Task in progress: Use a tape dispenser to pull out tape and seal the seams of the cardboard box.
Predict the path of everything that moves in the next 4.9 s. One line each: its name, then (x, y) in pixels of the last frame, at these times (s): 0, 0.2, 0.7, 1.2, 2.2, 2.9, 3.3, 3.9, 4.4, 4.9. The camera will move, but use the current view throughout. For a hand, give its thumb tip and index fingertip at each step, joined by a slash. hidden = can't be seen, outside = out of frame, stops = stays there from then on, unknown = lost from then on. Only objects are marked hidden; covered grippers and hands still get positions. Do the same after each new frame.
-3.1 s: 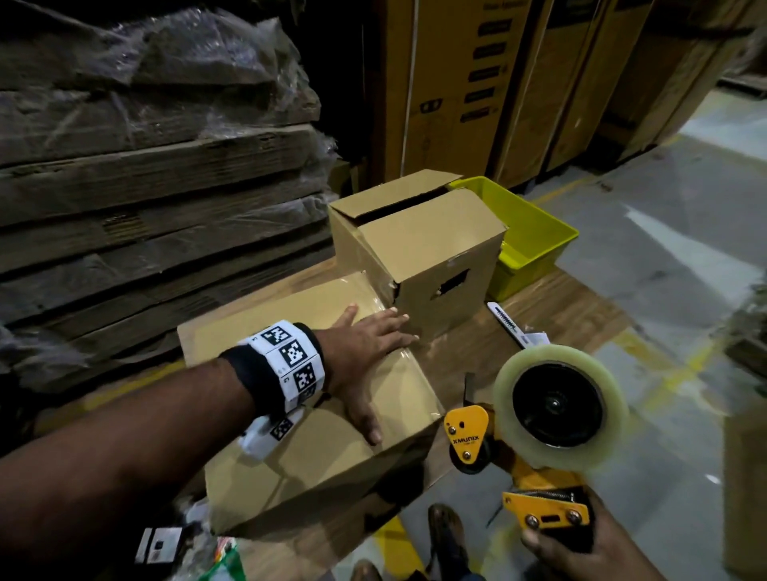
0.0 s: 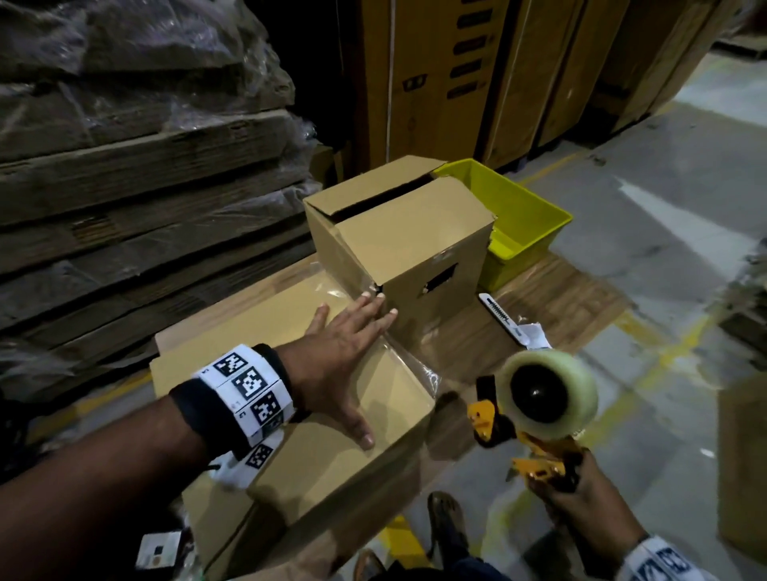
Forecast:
orange and black tape dispenser with clear tape roll: hidden (540, 380) (501, 337) (498, 336) (508, 354) stops
taped cardboard box: hidden (304, 417) (311, 413) (311, 409) (310, 424) (293, 421) (295, 423) (297, 412) (305, 401) (261, 408)

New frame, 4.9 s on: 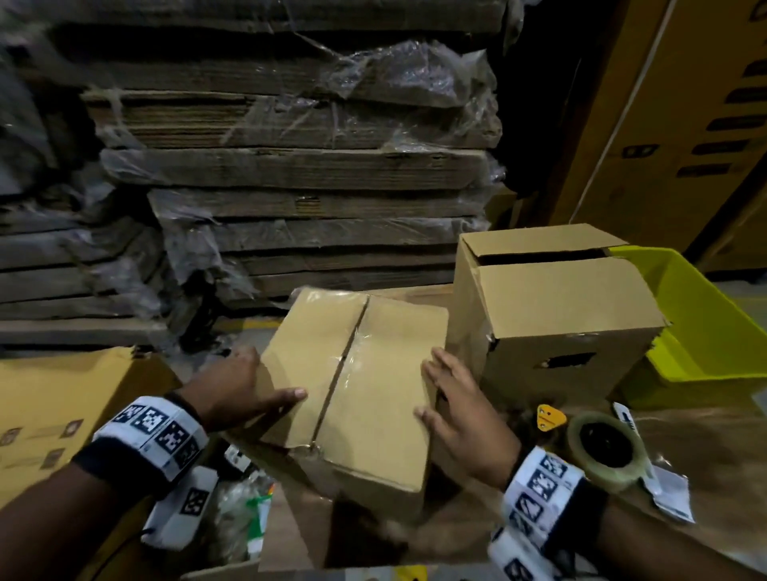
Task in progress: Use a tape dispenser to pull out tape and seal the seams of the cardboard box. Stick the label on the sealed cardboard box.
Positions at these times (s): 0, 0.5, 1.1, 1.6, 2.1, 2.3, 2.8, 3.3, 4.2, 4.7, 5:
taped cardboard box: (350, 389) (356, 393) (367, 391) (384, 383) stops
white barcode label: (672, 492) (672, 492) (672, 492) (672, 492) (672, 492) (672, 492) (672, 492) (679, 488) (702, 442) (586, 427) (491, 433)
left hand: (305, 394)/(262, 362) (282, 341)/(269, 319) (282, 357)/(270, 333) (319, 387)/(292, 351) (330, 357)/(302, 316) (344, 375)/(322, 338) (568, 461)/(566, 432) (654, 483)/(645, 463) (652, 476)/(633, 456) (572, 394)/(568, 395) (466, 397)/(465, 399)
right hand: (416, 411)/(424, 359) (404, 365)/(410, 322) (412, 350)/(418, 310) (478, 412)/(468, 364) (481, 410)/(470, 364) (505, 422)/(497, 378) (672, 520)/(668, 511) (666, 494)/(686, 505) (727, 455)/(719, 440) (604, 435)/(602, 420) (514, 462)/(525, 461)

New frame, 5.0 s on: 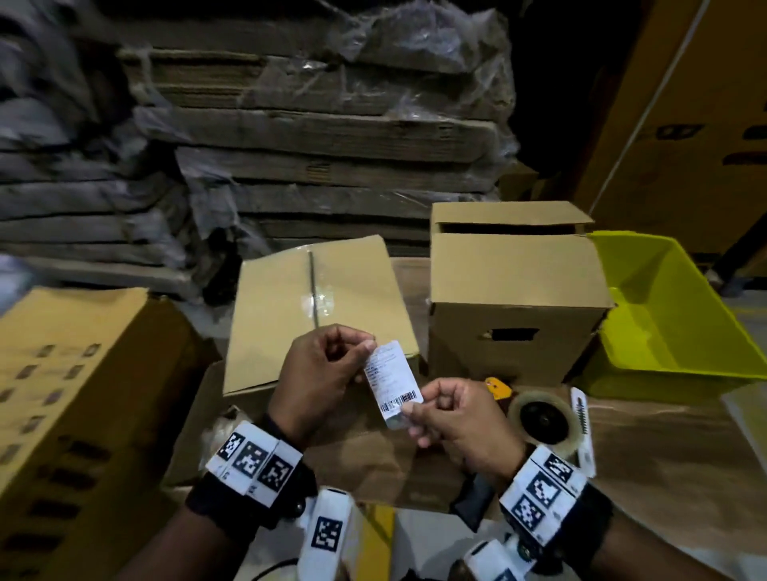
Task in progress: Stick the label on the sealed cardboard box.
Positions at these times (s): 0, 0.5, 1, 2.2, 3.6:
taped cardboard box: (318, 323) (318, 323) (318, 323) (318, 323) (344, 279)
white barcode label: (392, 380) (317, 371) (320, 376) (333, 370) (345, 300)
left hand: (373, 345)/(373, 347) (309, 336)/(308, 335) (317, 338)/(310, 340) (325, 400)/(328, 350) (305, 317)/(283, 264)
right hand: (407, 408)/(416, 409) (320, 401)/(331, 397) (322, 404)/(331, 402) (337, 388)/(366, 402) (394, 321)/(403, 287)

